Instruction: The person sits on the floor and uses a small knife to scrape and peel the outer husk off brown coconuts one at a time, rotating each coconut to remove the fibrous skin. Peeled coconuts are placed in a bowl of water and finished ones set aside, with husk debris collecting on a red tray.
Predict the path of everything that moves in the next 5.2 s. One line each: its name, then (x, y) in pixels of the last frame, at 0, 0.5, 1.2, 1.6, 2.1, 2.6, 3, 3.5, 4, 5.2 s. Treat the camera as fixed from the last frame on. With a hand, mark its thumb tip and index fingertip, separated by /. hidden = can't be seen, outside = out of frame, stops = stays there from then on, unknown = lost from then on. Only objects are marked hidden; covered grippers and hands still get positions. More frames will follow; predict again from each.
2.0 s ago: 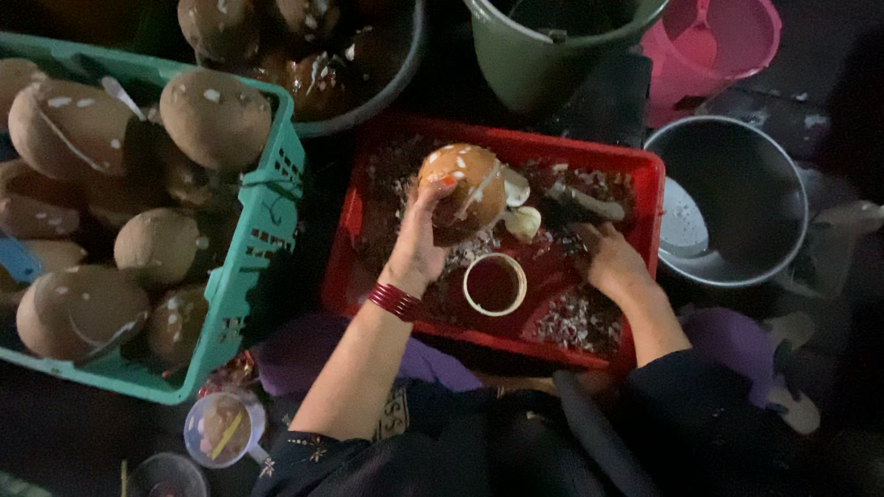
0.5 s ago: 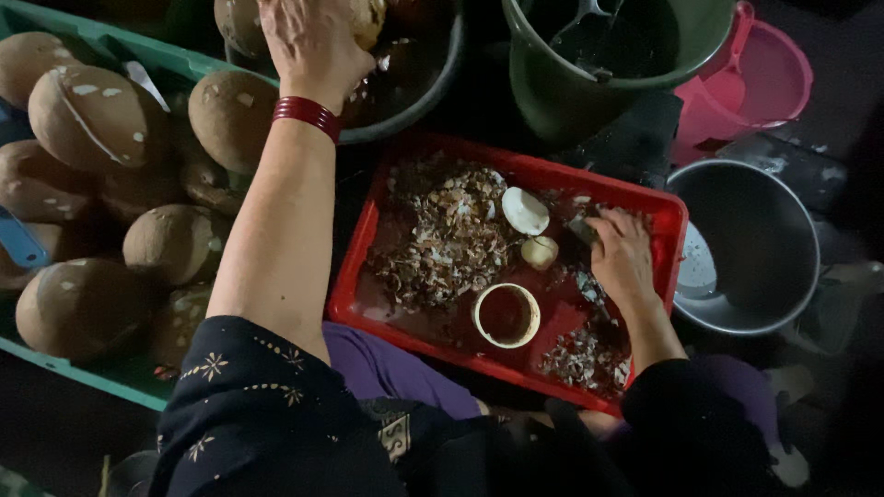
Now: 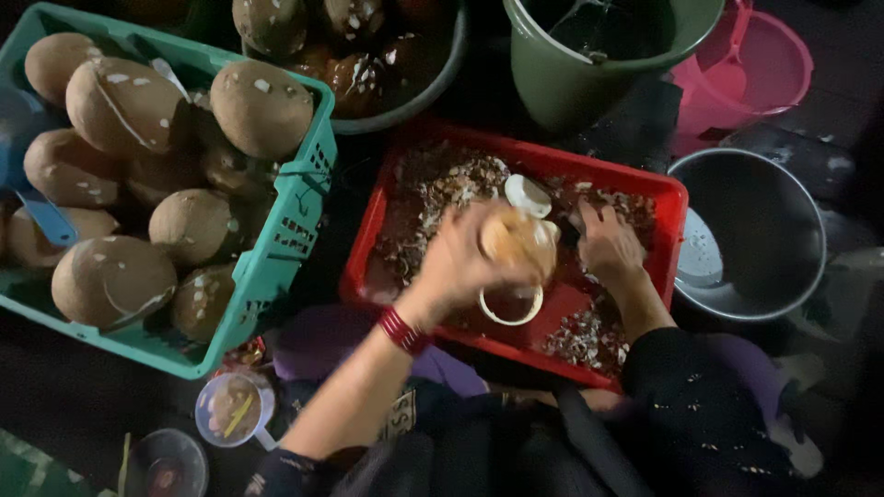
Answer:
orange-brown shelled coconut: (518, 246) (516, 271) (503, 269) (503, 273) (503, 273) (503, 273) (502, 267) (500, 262) (499, 242) (495, 264)
large knife with pale handle: hidden (586, 230) (552, 297) (584, 214) (581, 214) (606, 245) (597, 258) stops
pointed knife with wooden handle: (175, 83) (175, 83) (175, 83) (175, 83) (176, 137) (504, 302) (688, 199) (526, 282) (535, 238) hidden
left hand: (530, 279)/(496, 204) (535, 306)/(495, 227) (521, 302)/(488, 222) (290, 143)/(253, 144) (213, 116)/(231, 105) (552, 333)/(541, 285) (511, 305)/(496, 210) (510, 293)/(482, 215) (499, 259)/(469, 199) (653, 496)/(615, 488)
right hand: (582, 236)/(587, 203) (601, 265)/(607, 249) (538, 304)/(543, 250) (594, 241)/(603, 204) (590, 223)/(596, 187) (578, 237)/(577, 219) (638, 232)/(646, 192) (519, 284)/(533, 232) (521, 234)/(533, 217) outside/(828, 42)

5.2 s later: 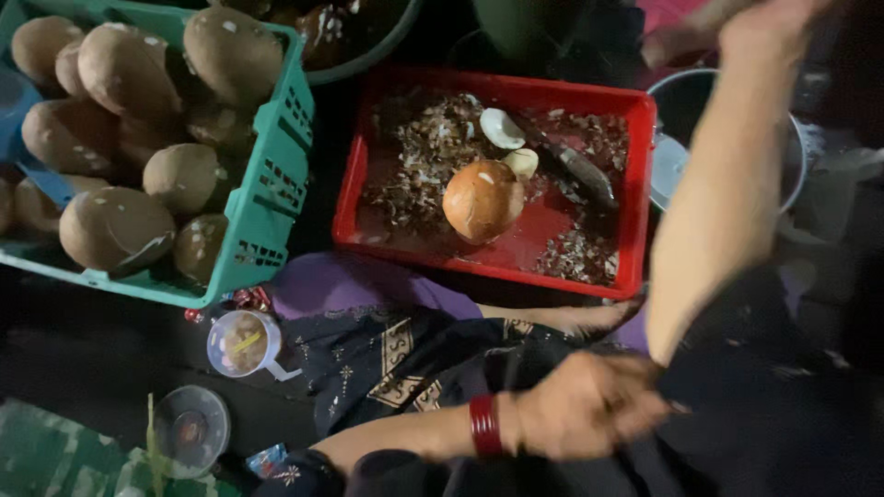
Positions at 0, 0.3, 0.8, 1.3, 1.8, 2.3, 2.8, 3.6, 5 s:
orange-brown shelled coconut: (483, 200) (483, 200) (483, 200) (483, 200) (483, 200) (483, 200) (483, 200) (483, 200) (485, 220)
pointed knife with wooden handle: hidden hidden (488, 194) (492, 195) (492, 201) (495, 199) (498, 199) (495, 199) (495, 233)
left hand: (658, 414)/(622, 415) (631, 367)/(639, 357) (598, 321)/(608, 320) (597, 346)/(596, 325) (641, 348)/(654, 328) (614, 310)/(630, 314) (683, 317)/(709, 301) (640, 354)/(633, 340) (491, 249)/(476, 197)
right hand: outside (687, 57)/(662, 54) (487, 202)/(476, 171) (483, 210)/(472, 178) (483, 220)/(471, 176) (491, 210)/(476, 175) (493, 214)/(479, 176) (492, 214)/(478, 181) (499, 240)/(525, 210)

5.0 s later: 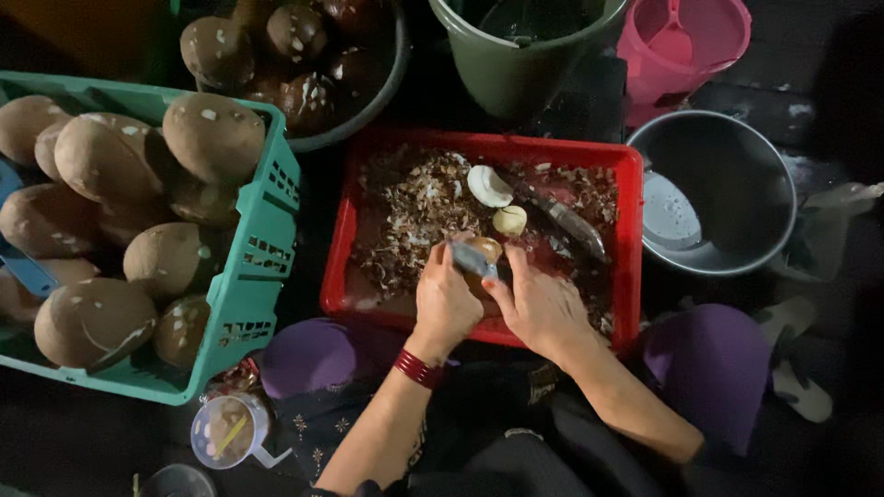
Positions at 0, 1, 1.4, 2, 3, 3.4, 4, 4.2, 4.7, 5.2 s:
orange-brown shelled coconut: (478, 268) (477, 263) (478, 264) (472, 252) (486, 255) stops
pointed knife with wooden handle: (490, 269) (484, 264) (520, 255) (479, 248) (498, 200) (530, 247) (503, 280) (497, 266) (498, 275) (499, 276)
left hand: (486, 285)/(469, 233) (500, 291)/(463, 228) (486, 300)/(470, 214) (485, 272)/(454, 213) (483, 277)/(465, 213) (505, 290)/(459, 208) (500, 278)/(465, 215) (490, 272)/(460, 222) (496, 274)/(460, 204) (497, 272)/(469, 211)
right hand: (494, 276)/(519, 244) (487, 269)/(510, 233) (516, 269)/(525, 227) (478, 258)/(505, 228) (491, 216)/(519, 238) (530, 237)/(514, 242) (489, 295)/(520, 227) (489, 276)/(519, 228) (495, 281)/(510, 216) (488, 292)/(514, 226)

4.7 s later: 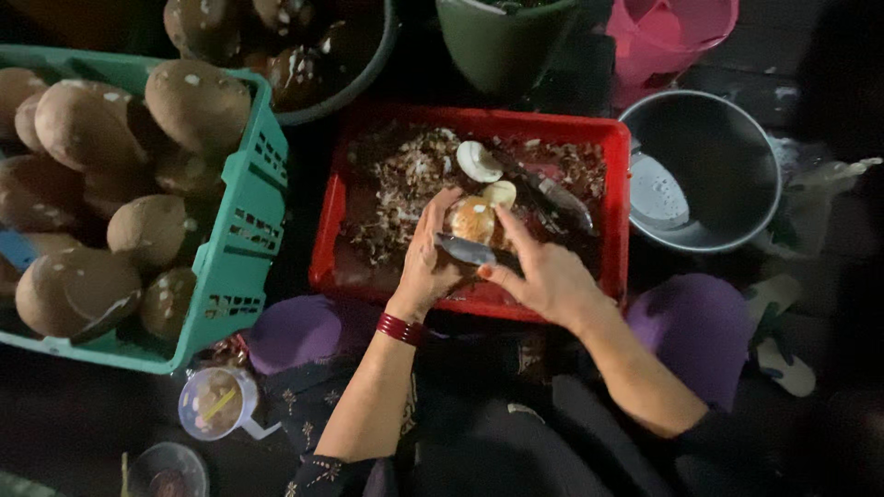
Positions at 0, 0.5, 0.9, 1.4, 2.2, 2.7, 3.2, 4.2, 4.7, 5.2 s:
orange-brown shelled coconut: (472, 229) (476, 231) (477, 237) (475, 237) (490, 244) (476, 233) (469, 227) (480, 234) (484, 238) (481, 247)
pointed knife with wooden handle: (490, 258) (491, 260) (502, 223) (489, 228) (493, 197) (491, 252) (490, 259) (499, 258) (498, 248) (484, 204)
left hand: (488, 258)/(451, 186) (489, 256)/(461, 195) (501, 268)/(468, 196) (492, 257)/(478, 198) (507, 275)/(469, 203) (500, 270)/(461, 205) (491, 268)/(451, 192) (499, 275)/(469, 200) (498, 277)/(473, 199) (501, 277)/(460, 206)
right hand: (487, 264)/(502, 200) (481, 276)/(506, 209) (493, 231)/(508, 201) (485, 240)/(511, 201) (487, 204)/(498, 203) (485, 259)/(512, 212) (483, 270)/(506, 201) (490, 269)/(516, 208) (494, 258)/(514, 203) (488, 219)/(504, 211)

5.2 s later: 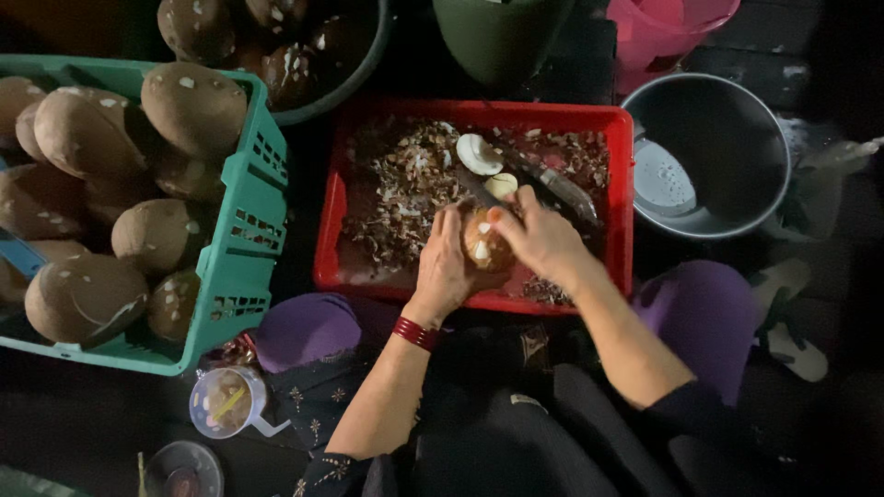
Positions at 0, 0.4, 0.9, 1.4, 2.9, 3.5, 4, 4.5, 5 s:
orange-brown shelled coconut: (485, 240) (482, 229) (478, 228) (480, 221) (486, 218) (484, 218) (487, 215) (488, 215) (489, 229)
pointed knife with wooden handle: (486, 197) (495, 244) (505, 232) (485, 230) (492, 253) (492, 232) (534, 221) (504, 237) (506, 183)
left hand: (505, 269)/(462, 200) (502, 267)/(467, 196) (505, 270)/(463, 197) (503, 258)/(455, 192) (495, 231)/(458, 184) (499, 242)/(453, 192) (510, 247)/(466, 183) (512, 249)/(478, 178) (510, 251)/(468, 194)
right hand: (491, 212)/(506, 204) (485, 258)/(517, 202) (506, 245)/(519, 207) (482, 241)/(516, 196) (486, 265)/(522, 201) (481, 244)/(518, 198) (537, 192)/(518, 193) (501, 248)/(524, 190) (507, 187)/(509, 187)

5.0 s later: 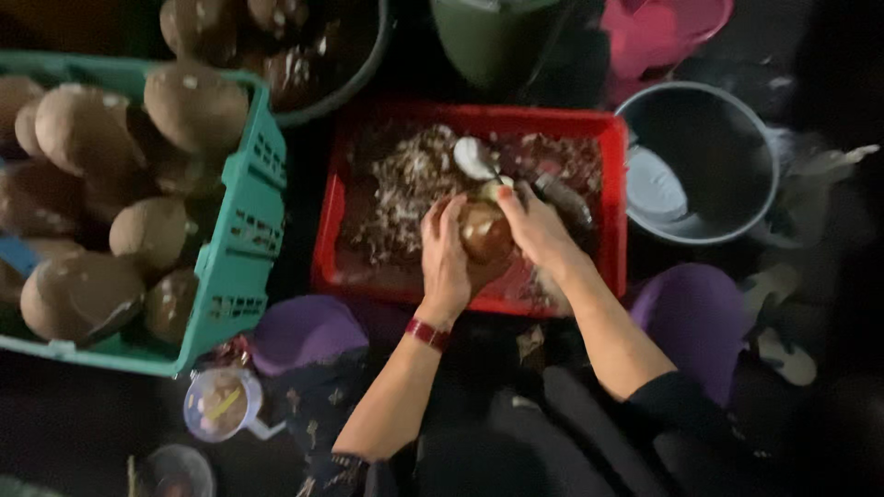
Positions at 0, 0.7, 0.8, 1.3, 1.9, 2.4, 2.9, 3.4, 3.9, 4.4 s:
orange-brown shelled coconut: (485, 232) (472, 228) (479, 236) (457, 240) (469, 244) (471, 243) (488, 253) (475, 245) (480, 260) (494, 262)
pointed knife with wooden handle: (503, 186) (530, 227) (526, 231) (530, 169) (504, 147) stops
small metal scraper: hidden hidden hidden hidden (555, 193) (551, 204) (494, 195) (476, 188) (491, 213) (497, 207)
left hand: (506, 255)/(465, 198) (494, 269)/(444, 203) (494, 270)/(445, 207) (480, 277)/(446, 212) (494, 281)/(451, 216) (500, 280)/(452, 215) (503, 288)/(469, 214) (500, 276)/(463, 221) (508, 293)/(475, 226) (508, 297)/(478, 221)
right hand: (503, 191)/(505, 192) (532, 212)/(527, 243) (527, 210)/(518, 238) (528, 204)/(535, 189) (563, 201)/(560, 181) (549, 225)/(550, 201) (514, 219)/(502, 205) (482, 214)/(470, 215) (495, 225)/(493, 237) (511, 243)/(498, 236)

